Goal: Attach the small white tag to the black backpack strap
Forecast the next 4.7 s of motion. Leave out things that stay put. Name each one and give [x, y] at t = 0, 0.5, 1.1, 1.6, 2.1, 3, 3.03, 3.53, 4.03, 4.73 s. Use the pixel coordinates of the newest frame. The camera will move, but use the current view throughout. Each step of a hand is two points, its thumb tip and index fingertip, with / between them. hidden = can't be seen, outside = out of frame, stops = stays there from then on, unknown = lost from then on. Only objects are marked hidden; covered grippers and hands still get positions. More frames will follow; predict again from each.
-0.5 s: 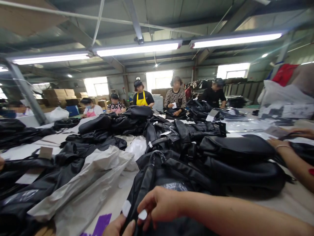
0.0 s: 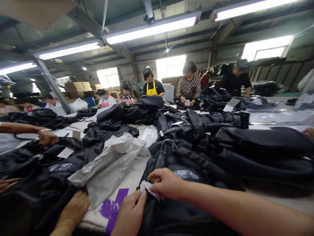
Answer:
black backpack: [179, 190] [180, 191] [180, 191] [180, 191] [180, 190] [177, 187] [177, 184] [179, 182] [181, 180] [181, 193]
small white serrated tag: [149, 189] [150, 191] [151, 192] [151, 190] [153, 193] [158, 199] [159, 200] [154, 199] [150, 197] [157, 201]
left hand: [148, 190]/[149, 203] [149, 191]/[154, 199] [150, 191]/[153, 200] [147, 184]/[149, 190] [148, 183]/[144, 197] [155, 195]/[152, 205] [155, 196]/[152, 205] unknown
right hand: [151, 191]/[147, 185] [154, 192]/[146, 186] [151, 190]/[146, 186] [151, 188]/[149, 189] [149, 188]/[147, 188] [156, 197]/[154, 199] [156, 198]/[154, 199] unknown

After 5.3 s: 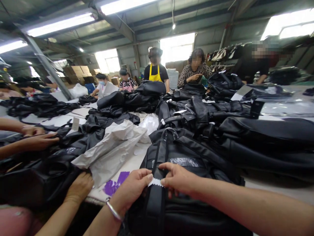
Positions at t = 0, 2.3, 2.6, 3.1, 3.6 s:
black backpack: [181, 184] [247, 186] [247, 186] [226, 179] [235, 176]
small white tag: hidden [254, 209] [275, 192] outside [243, 151]
left hand: [156, 176]/[156, 179] [250, 205]/[233, 207] [225, 174]/[222, 174] [216, 150]/[226, 148] [199, 128]/[197, 121]
right hand: [163, 183]/[158, 169] [285, 228]/[261, 227] [283, 203]/[279, 215] [288, 207]/[277, 209] [240, 156]/[232, 141]

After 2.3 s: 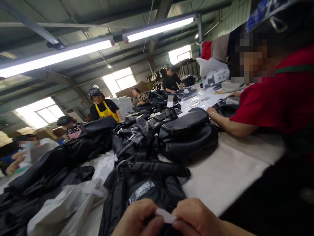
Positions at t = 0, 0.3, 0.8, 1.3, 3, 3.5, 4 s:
black backpack: [145, 200] [145, 200] [152, 199] [134, 204] outside outside outside
small white tag: [166, 216] [187, 179] [211, 183] [156, 162] [141, 185] [153, 183] [136, 179]
left hand: [161, 215]/[156, 227] [157, 190]/[158, 190] [154, 165]/[162, 157] [126, 159]/[127, 151] [114, 150]/[120, 151] unknown
right hand: [174, 221]/[176, 227] [190, 185]/[196, 196] [196, 185]/[198, 189] [153, 170]/[151, 157] [129, 205]/[141, 207] [153, 199]/[158, 198] [134, 195]/[133, 191]

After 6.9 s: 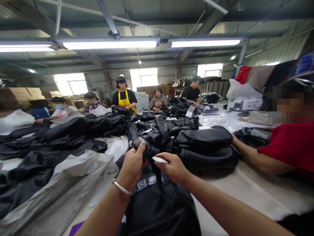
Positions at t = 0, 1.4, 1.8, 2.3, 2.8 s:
black backpack: [157, 200] [157, 205] [156, 207] [155, 205] [153, 204]
small white tag: [160, 160] [159, 161] [164, 153] [175, 179] [171, 185]
left hand: [147, 142]/[148, 148] [149, 144]/[147, 151] [148, 136]/[146, 144] [139, 139]/[139, 144] [136, 139]/[137, 143]
right hand: [156, 162]/[155, 160] [154, 165]/[159, 170] [155, 158]/[162, 169] [171, 185]/[184, 193] [173, 191]/[179, 193]

